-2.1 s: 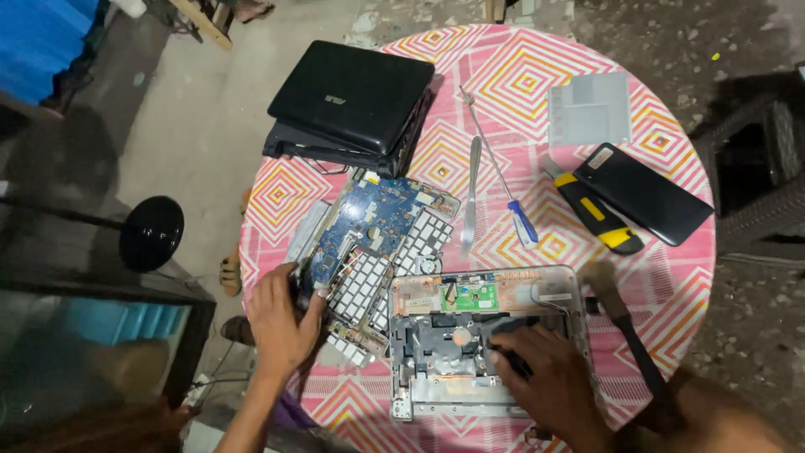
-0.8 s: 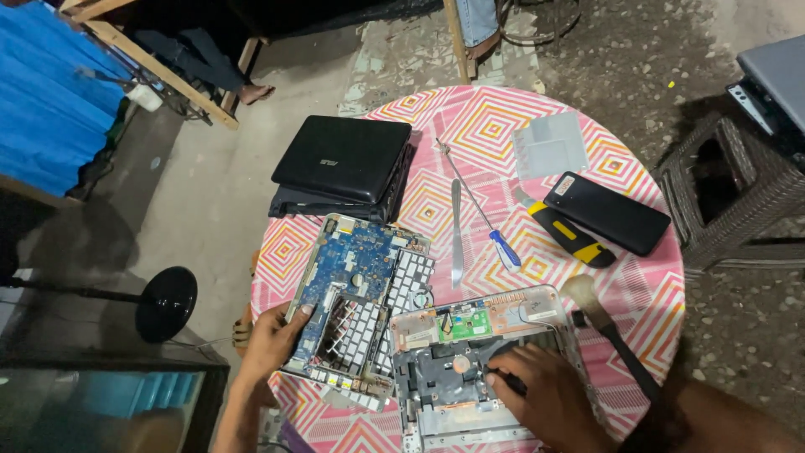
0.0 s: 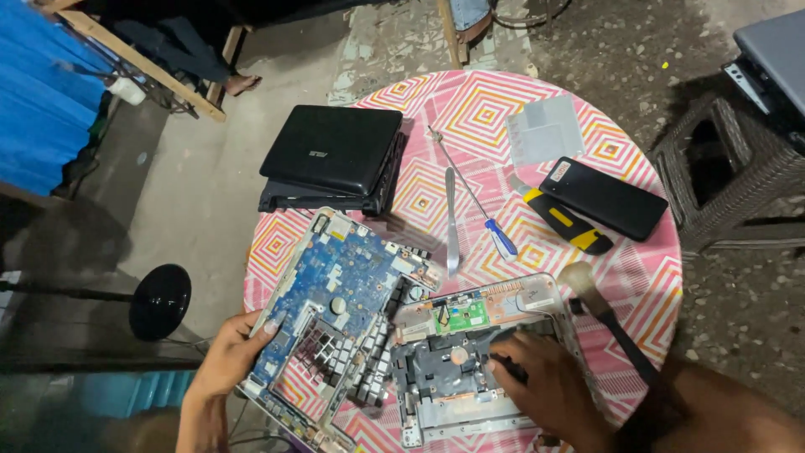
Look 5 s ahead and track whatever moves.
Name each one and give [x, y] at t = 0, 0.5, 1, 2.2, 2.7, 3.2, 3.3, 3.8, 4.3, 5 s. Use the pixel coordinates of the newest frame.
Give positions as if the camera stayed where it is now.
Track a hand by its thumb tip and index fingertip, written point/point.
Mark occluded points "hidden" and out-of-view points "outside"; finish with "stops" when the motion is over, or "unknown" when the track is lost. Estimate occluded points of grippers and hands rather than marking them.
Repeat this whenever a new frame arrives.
blue laptop motherboard in its frame: [335, 321] [375, 363] [447, 343] [478, 331] [464, 330] [457, 328] [461, 330] [447, 313] [441, 316] [442, 317]
left hand: [277, 324]/[294, 321] [315, 353]/[322, 362] [398, 320]/[402, 331] [440, 291]/[431, 292] [439, 283]/[426, 278] [437, 285]/[420, 279] [441, 288]/[424, 283] [416, 275]/[408, 273] [419, 277]/[406, 272] [422, 281]/[405, 276]
right hand: [495, 365]/[491, 354] [552, 331]/[542, 318] [628, 363]/[616, 363] [612, 353]/[607, 352] unknown

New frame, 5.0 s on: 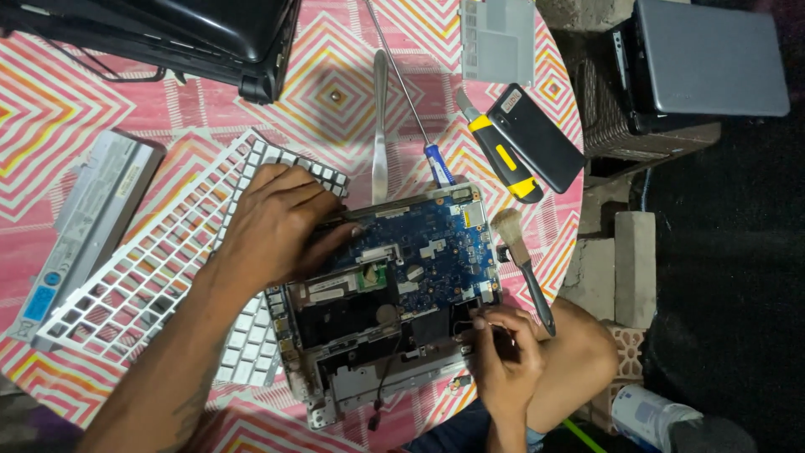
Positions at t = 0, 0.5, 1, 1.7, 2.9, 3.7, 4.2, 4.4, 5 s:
blue laptop motherboard in its frame: [387, 279] [389, 285] [389, 285] [389, 290] [384, 284] [385, 298] stops
left hand: [359, 228]/[330, 217] [367, 237]/[336, 230] [366, 238]/[335, 230] [365, 238]/[340, 225] [358, 237]/[316, 226] [356, 251]/[333, 228] [360, 252]/[329, 242] [360, 255]/[325, 248] [355, 243]/[331, 225]
right hand: [482, 321]/[483, 316] [490, 328]/[494, 330] [511, 334]/[516, 338] [430, 352]/[432, 351] [428, 350]/[434, 349] [429, 343]/[428, 347] [425, 344]/[428, 343] [418, 336]/[421, 337] [485, 345]/[479, 342]

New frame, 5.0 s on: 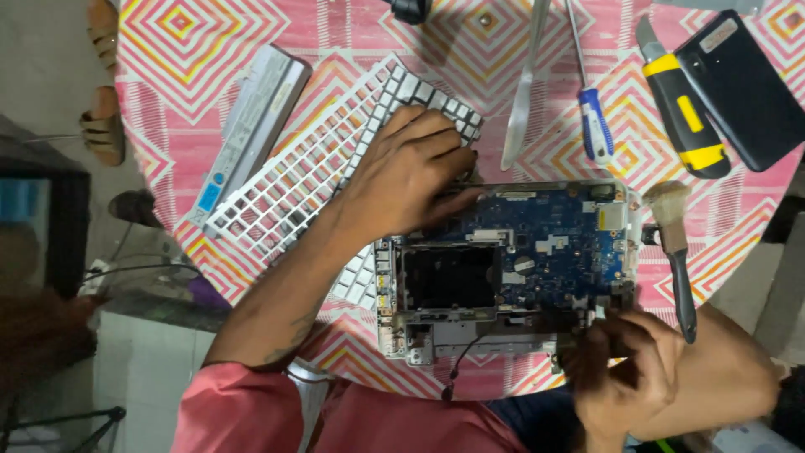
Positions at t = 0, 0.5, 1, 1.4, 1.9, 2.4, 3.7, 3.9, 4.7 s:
blue laptop motherboard in its frame: [506, 255] [528, 266] [527, 262] [515, 262] [535, 269] [553, 305] [506, 298] [518, 293] [578, 307]
left hand: [482, 190]/[461, 166] [496, 174]/[477, 159] [538, 190]/[505, 197] [532, 179]/[488, 184] [561, 190]/[494, 206] [565, 208]/[527, 227] [557, 217]/[504, 233] [537, 217]/[492, 219] [532, 308]/[498, 190]
right hand: [606, 330]/[600, 325] [608, 320]/[610, 313] [633, 340]/[638, 324] [628, 348]/[628, 331] [624, 342]/[665, 324] [623, 274]/[642, 257] [578, 237]/[613, 225] [649, 243]/[677, 233] [644, 285]/[637, 293]

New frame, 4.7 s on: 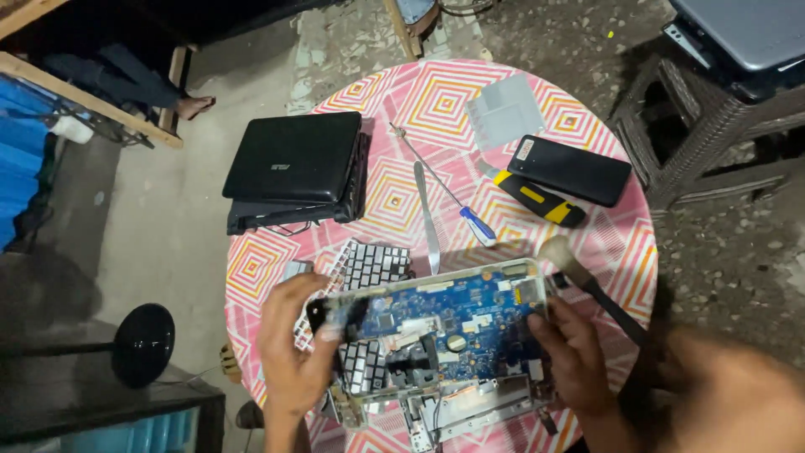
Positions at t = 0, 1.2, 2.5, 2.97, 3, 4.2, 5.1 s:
blue laptop motherboard in its frame: [438, 337] [501, 312] [500, 315] [507, 332] [509, 330] [473, 337] [471, 337]
small metal hinge bracket: hidden [359, 328] [378, 316] hidden hidden hidden hidden
left hand: [330, 324]/[326, 284] [355, 334]/[403, 348] [369, 326]/[374, 350] [403, 357]/[389, 342] [403, 356]/[389, 342] [390, 270]/[388, 276] [382, 266]/[380, 275]
right hand: [533, 316]/[536, 325] [605, 308]/[598, 293] [581, 305]/[579, 293] [573, 317]/[594, 294] [573, 317]/[595, 294] [398, 322]/[396, 319] [399, 316]/[395, 320]

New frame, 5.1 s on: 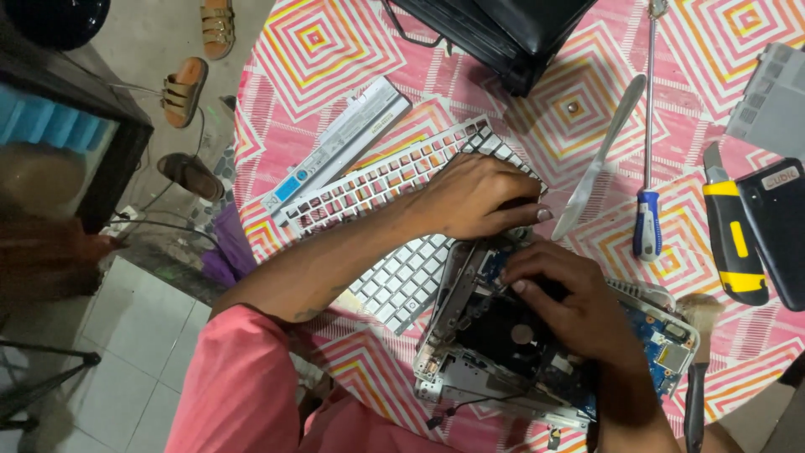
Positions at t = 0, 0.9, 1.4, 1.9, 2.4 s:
small metal hinge bracket: hidden [492, 259] [507, 238] [506, 252] [528, 267]
left hand: [548, 211]/[518, 208] [525, 240]/[496, 248] [513, 234]/[519, 242] [516, 254]/[514, 252] [543, 278]/[531, 288]
right hand: [513, 280]/[504, 279] [529, 260]/[528, 258] [554, 245]/[552, 232] [548, 244]/[546, 229] [571, 249]/[567, 236]

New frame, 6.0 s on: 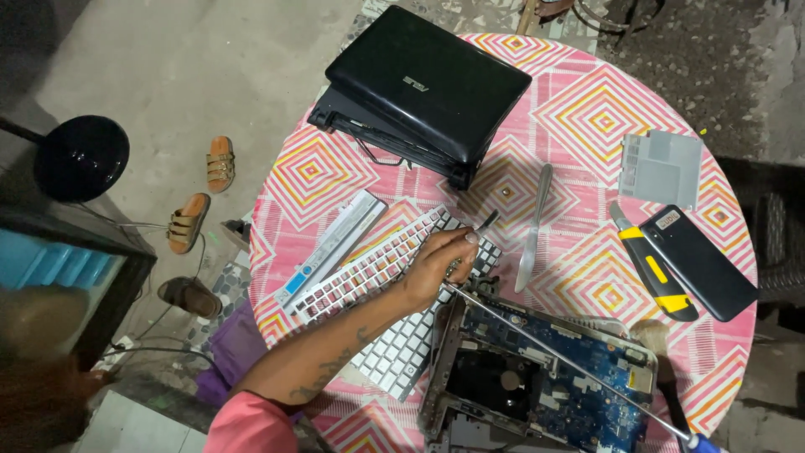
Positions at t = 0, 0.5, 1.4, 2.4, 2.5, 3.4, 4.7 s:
long screwdriver with blue and white handle: hidden [651, 359] [676, 337] [663, 313] [667, 316] [676, 354] [678, 372]
small metal hinge bracket: [465, 249] [452, 233] [440, 234] [441, 234] [442, 233] [449, 241] [450, 245]
left hand: [474, 236]/[467, 266] [454, 221]/[457, 252] [437, 218]/[441, 256] [434, 216]/[444, 255] [433, 217]/[444, 261] [439, 223]/[446, 270] [445, 228]/[447, 275]

